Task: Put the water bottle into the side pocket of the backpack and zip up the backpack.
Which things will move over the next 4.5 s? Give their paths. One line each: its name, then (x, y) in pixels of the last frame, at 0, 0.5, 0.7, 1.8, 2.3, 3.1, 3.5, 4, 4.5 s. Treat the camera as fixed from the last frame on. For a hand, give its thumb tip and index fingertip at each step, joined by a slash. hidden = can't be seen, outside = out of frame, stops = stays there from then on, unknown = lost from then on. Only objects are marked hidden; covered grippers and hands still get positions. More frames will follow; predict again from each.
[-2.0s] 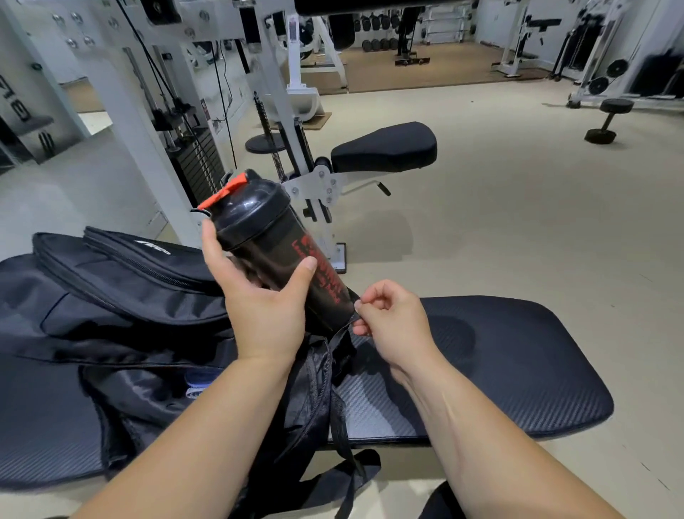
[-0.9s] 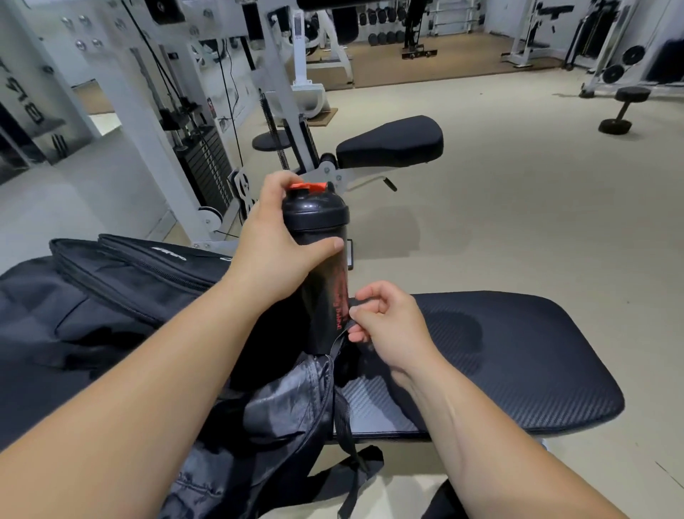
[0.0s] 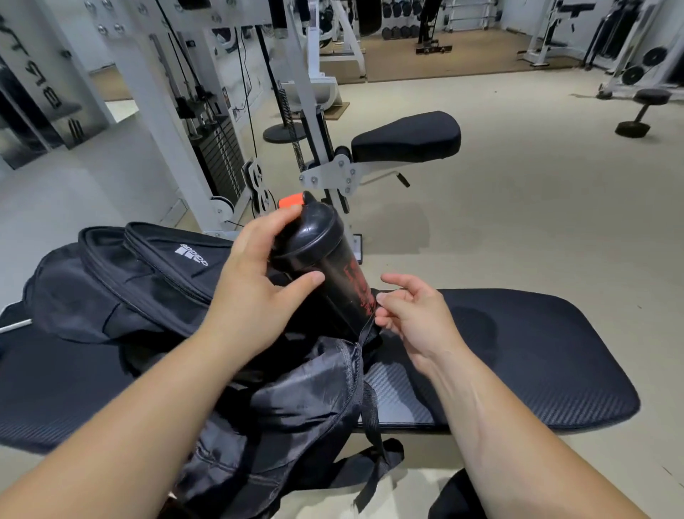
black shaker bottle with orange cap: (326, 265) (317, 280) (322, 284) (343, 267) (389, 268) (378, 283) (382, 276) (390, 281) (381, 277)
black backpack: (208, 348) (213, 356) (218, 354) (215, 349) (238, 345) (237, 343) (240, 345) (243, 351) (254, 340)
left hand: (317, 276)/(299, 206) (314, 287)/(268, 244) (327, 299)/(281, 256) (341, 281)/(330, 231) (388, 253)/(411, 225) (363, 292)/(384, 262) (384, 267)/(391, 235) (399, 290)/(394, 253) (375, 269)/(386, 237)
right hand: (379, 299)/(380, 279) (386, 292)/(390, 277) (389, 293)/(391, 277) (388, 292)/(393, 276) (400, 305)/(404, 292) (400, 292)/(414, 280) (401, 285)/(418, 279) (408, 280)/(424, 268) (400, 273)/(415, 259)

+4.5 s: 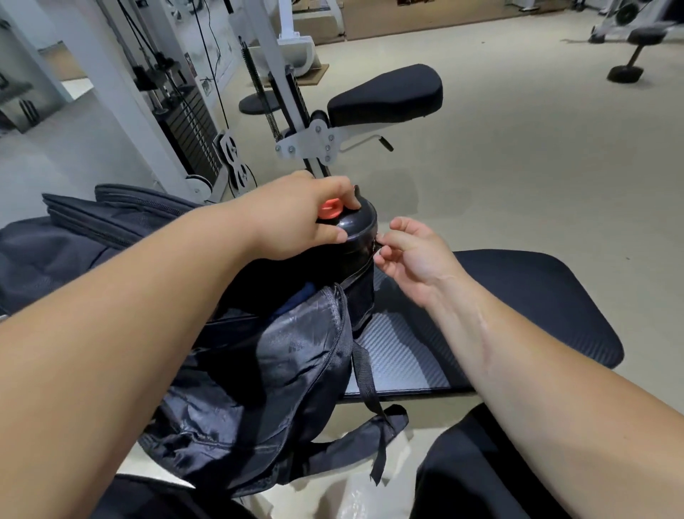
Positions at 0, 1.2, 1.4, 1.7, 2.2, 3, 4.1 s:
black shaker bottle with orange cap: (348, 244) (292, 247) (292, 247) (292, 247) (292, 247) (292, 247) hidden
black backpack: (224, 321) (201, 357) (196, 350) (193, 354) (261, 342) (283, 339) (272, 333)
left hand: (346, 237)/(356, 201) (203, 195)/(198, 138) (54, 200)/(12, 154) (89, 252)/(55, 205) (270, 295)/(246, 230) (144, 325)/(156, 312) (137, 317)/(135, 330)
right hand: (377, 239)/(391, 224) (321, 210)/(326, 202) (188, 268)/(181, 226) (178, 242)/(125, 207) (336, 182)/(306, 188) (164, 317)/(165, 281) (130, 319)/(140, 294)

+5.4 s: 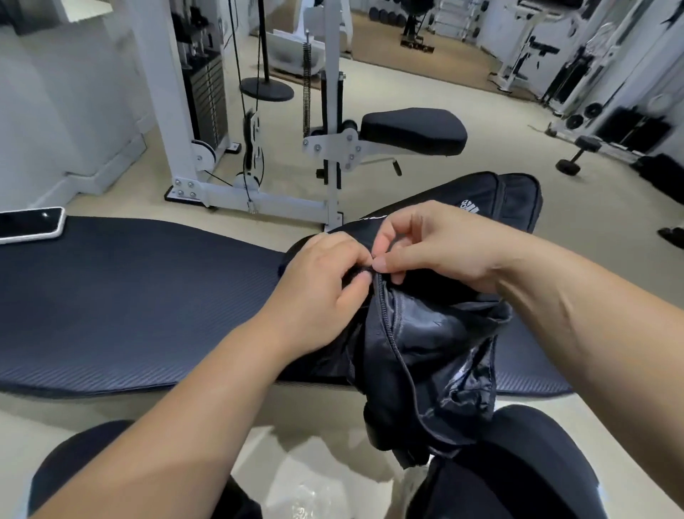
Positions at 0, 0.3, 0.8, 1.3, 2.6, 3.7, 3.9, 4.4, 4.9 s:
black backpack: (427, 300) (447, 303) (432, 309) (422, 321) (432, 327) (382, 313) (384, 318) (399, 311) (388, 293)
left hand: (367, 272)/(364, 273) (392, 287)/(384, 287) (348, 315)/(361, 302) (358, 333)/(360, 317) (352, 326)/(353, 315) (266, 272)/(269, 268) (294, 280)/(308, 258) (351, 285)/(332, 281) (360, 256)/(356, 232)
right hand: (371, 270)/(382, 265) (403, 292)/(413, 275) (387, 291)/(400, 284) (357, 337)/(385, 334) (376, 311)/(397, 343) (385, 306)/(404, 321) (380, 306)/(398, 323) (414, 288)/(419, 302) (412, 254)/(408, 277)

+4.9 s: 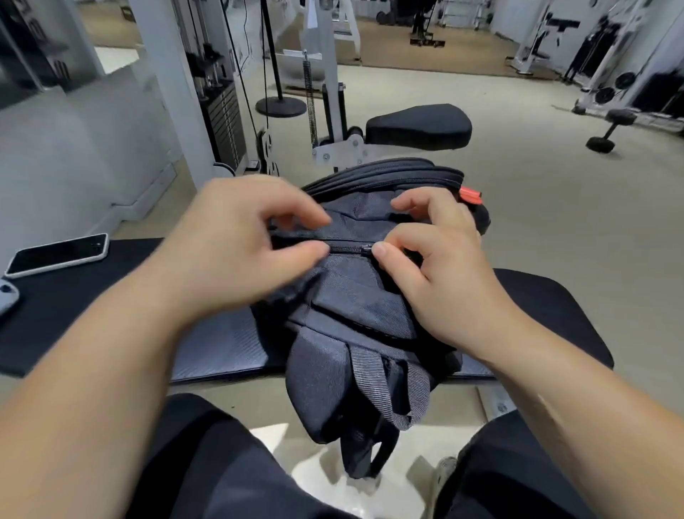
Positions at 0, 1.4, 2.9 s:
black backpack: (358, 278) (354, 287) (321, 278)
left hand: (326, 247)/(324, 228) (404, 271)/(386, 265) (424, 271)/(413, 261)
right hand: (377, 242)/(381, 264) (432, 259)/(426, 275) (439, 265)/(441, 286)

